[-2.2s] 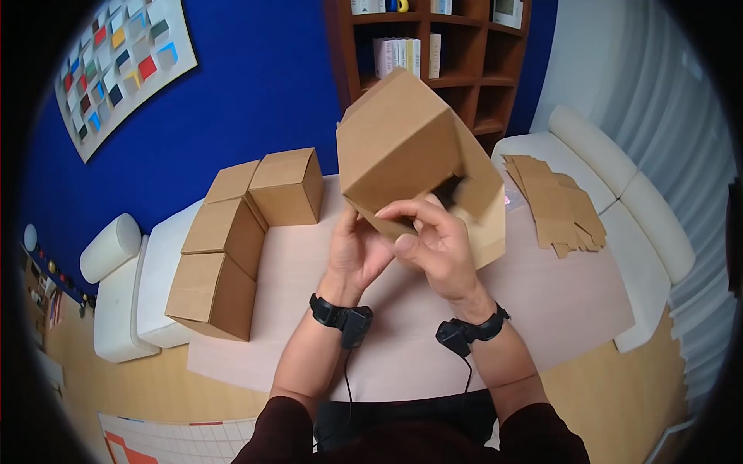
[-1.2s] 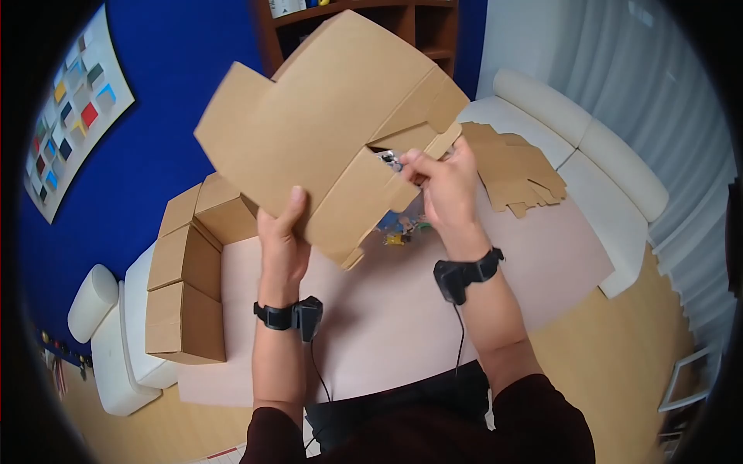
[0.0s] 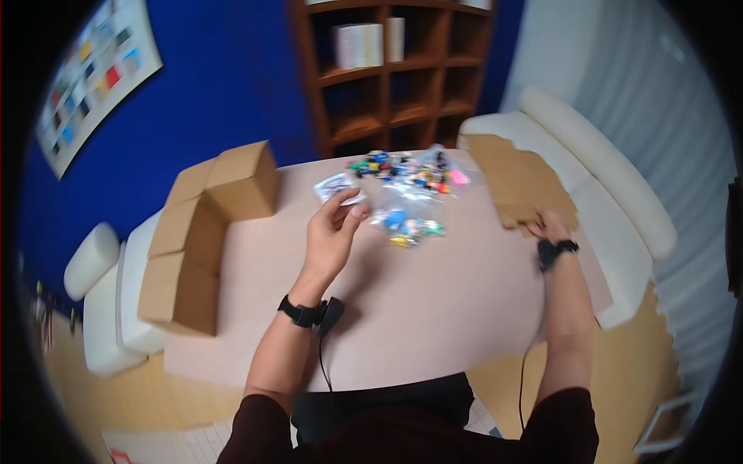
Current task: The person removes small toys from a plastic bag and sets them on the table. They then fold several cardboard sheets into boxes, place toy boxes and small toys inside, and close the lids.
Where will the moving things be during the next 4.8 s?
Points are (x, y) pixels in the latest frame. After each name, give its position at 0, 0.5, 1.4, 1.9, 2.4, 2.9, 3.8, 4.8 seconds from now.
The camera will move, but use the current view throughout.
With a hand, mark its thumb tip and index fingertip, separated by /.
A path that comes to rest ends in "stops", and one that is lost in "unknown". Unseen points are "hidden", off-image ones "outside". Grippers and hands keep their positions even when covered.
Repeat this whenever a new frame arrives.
brown cardboard box: (244, 180) (233, 181) (265, 225) (275, 235) (288, 238) (305, 250) (275, 242) (287, 261)
left hand: (361, 208)/(359, 191) (259, 176)/(240, 160) (269, 209)/(259, 194) (268, 227)/(259, 211) (252, 220)/(238, 201) (260, 237)/(252, 211) (226, 225)/(237, 219) (240, 273)/(241, 259)
right hand: (536, 218)/(539, 210) (415, 176)/(413, 185) (336, 223)/(334, 180) (330, 201)/(336, 168) (308, 223)/(319, 208) (316, 225)/(327, 203) (294, 246)/(287, 237) (279, 306)/(266, 296)

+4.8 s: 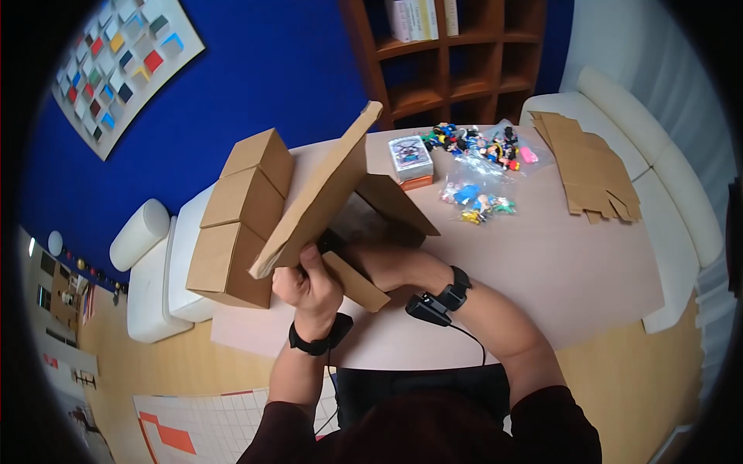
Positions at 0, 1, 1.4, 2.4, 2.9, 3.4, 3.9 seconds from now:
brown cardboard box: (354, 232) (339, 231) (299, 227) (335, 178) (389, 167) (382, 173) (489, 89)
left hand: (305, 243)/(305, 229) (316, 237)/(315, 230) (265, 229)/(272, 220) (246, 184)/(276, 164) (315, 169)/(344, 160) (295, 167)/(324, 155) (346, 137)/(415, 126)
right hand: (343, 279)/(329, 269) (339, 243)/(328, 221) (386, 146)/(386, 116) (469, 127)/(417, 132) (488, 129)/(452, 151) (479, 156)/(446, 166) (446, 187)/(445, 162)

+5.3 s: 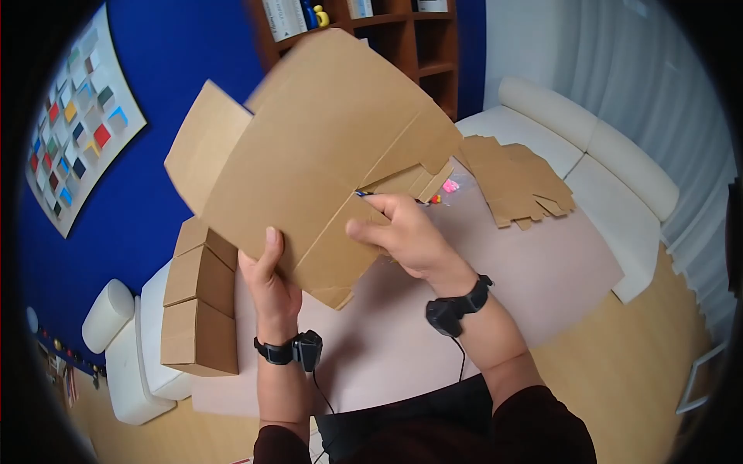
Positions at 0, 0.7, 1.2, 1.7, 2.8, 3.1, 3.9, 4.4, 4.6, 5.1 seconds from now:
brown cardboard box: (325, 168) (510, 177) stops
brown cardboard box: (199, 338) (199, 338) (199, 338) (205, 339) (312, 300) (312, 299) (317, 301) (319, 297) (317, 294) (282, 281)
left hand: (267, 225)/(260, 200) (331, 273)/(335, 257) (220, 295)/(208, 283) (186, 337)/(172, 331) (271, 287)/(273, 269) (274, 289)/(275, 270) (267, 282)/(276, 270) (248, 293)/(269, 273) (252, 306)/(270, 280) (232, 289)/(242, 283)
right hand: (349, 213)/(340, 205) (523, 187)/(521, 186) (428, 186)/(433, 193) (345, 184)/(336, 197) (330, 269)/(330, 259) (313, 272)/(320, 262) (314, 261)/(327, 260) (302, 245)/(305, 245) (315, 211)/(302, 220) (314, 293)/(301, 286)

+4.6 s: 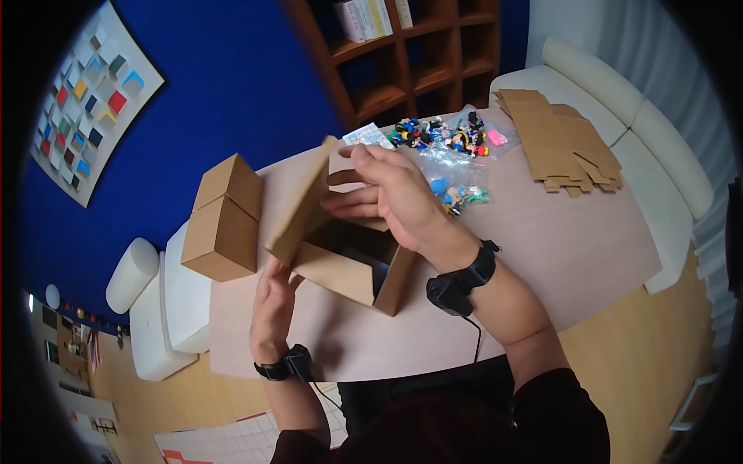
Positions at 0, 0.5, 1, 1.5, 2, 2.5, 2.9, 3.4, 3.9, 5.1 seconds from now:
brown cardboard box: (348, 249) (301, 238) (328, 257) (329, 256) (271, 262) (268, 258) (271, 251) (265, 268) (304, 174) (272, 211)
left hand: (271, 266)/(295, 234) (249, 247)/(261, 238) (302, 290)/(292, 263) (287, 281)/(288, 267) (215, 279)/(226, 265) (203, 276)/(220, 255) (218, 261)/(246, 229) (225, 277)/(249, 247) (240, 259)/(273, 236) (208, 282)/(228, 239)
right hand: (351, 153)/(335, 164) (345, 251)/(331, 243) (333, 265)/(308, 247) (316, 274)/(298, 251) (342, 134)/(354, 114) (364, 127)/(378, 126) (327, 207)/(304, 209) (330, 227)/(316, 254) (325, 285)/(347, 272) (295, 310)/(291, 305)

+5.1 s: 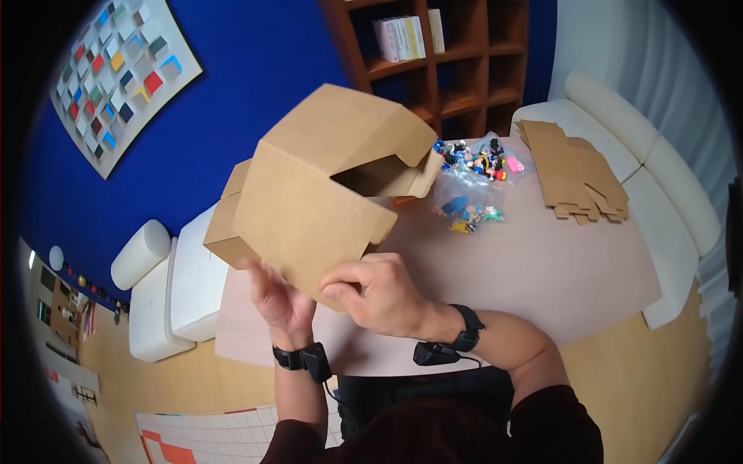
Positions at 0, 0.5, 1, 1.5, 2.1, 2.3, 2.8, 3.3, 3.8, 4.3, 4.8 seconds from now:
brown cardboard box: (331, 191) (392, 103) (583, 145) (563, 167) stops
brown cardboard box: (226, 232) (226, 232) (226, 232) (226, 232) (241, 247) (273, 257) (329, 252) (328, 253) (337, 261) (299, 246) (309, 266)
left hand: (246, 253)/(269, 219) (313, 178)/(302, 149) (483, 217)/(476, 189) (245, 221)/(230, 207) (237, 251)/(228, 242) (273, 267)/(267, 255) (310, 243)/(296, 219) (286, 240)/(298, 223) (292, 230)/(304, 232) (283, 259)/(281, 247) (307, 278)/(303, 267)
right hand: (328, 288)/(324, 284) (405, 198)/(395, 173) (582, 165)/(580, 162) (518, 178)/(514, 174) (341, 218)/(338, 221) (340, 219)/(342, 217) (361, 234)/(372, 212) (353, 212)/(358, 200) (357, 198)/(361, 174) (352, 262)/(335, 231) (344, 274)/(329, 245)

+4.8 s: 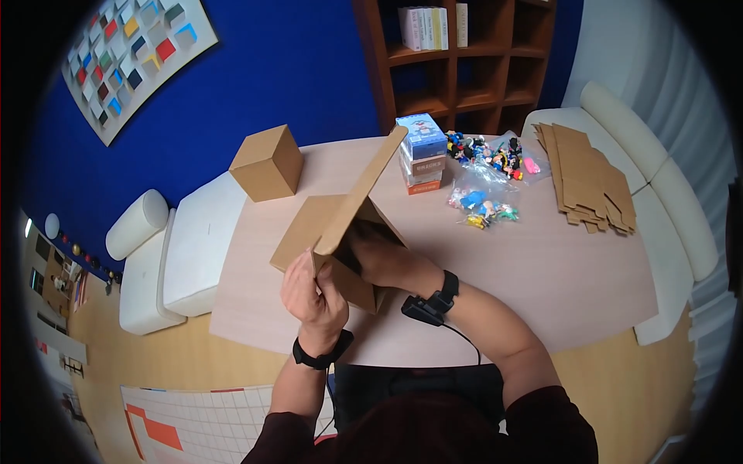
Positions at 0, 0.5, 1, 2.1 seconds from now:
brown cardboard box: (339, 247) (339, 256) (342, 259) (291, 242)
left hand: (324, 260)/(320, 248) (333, 270)/(332, 259) (332, 272)/(332, 260) (241, 257)/(245, 246)
right hand: (357, 258)/(343, 227) (344, 260)/(332, 246) (352, 269)/(332, 256) (389, 229)/(376, 205)

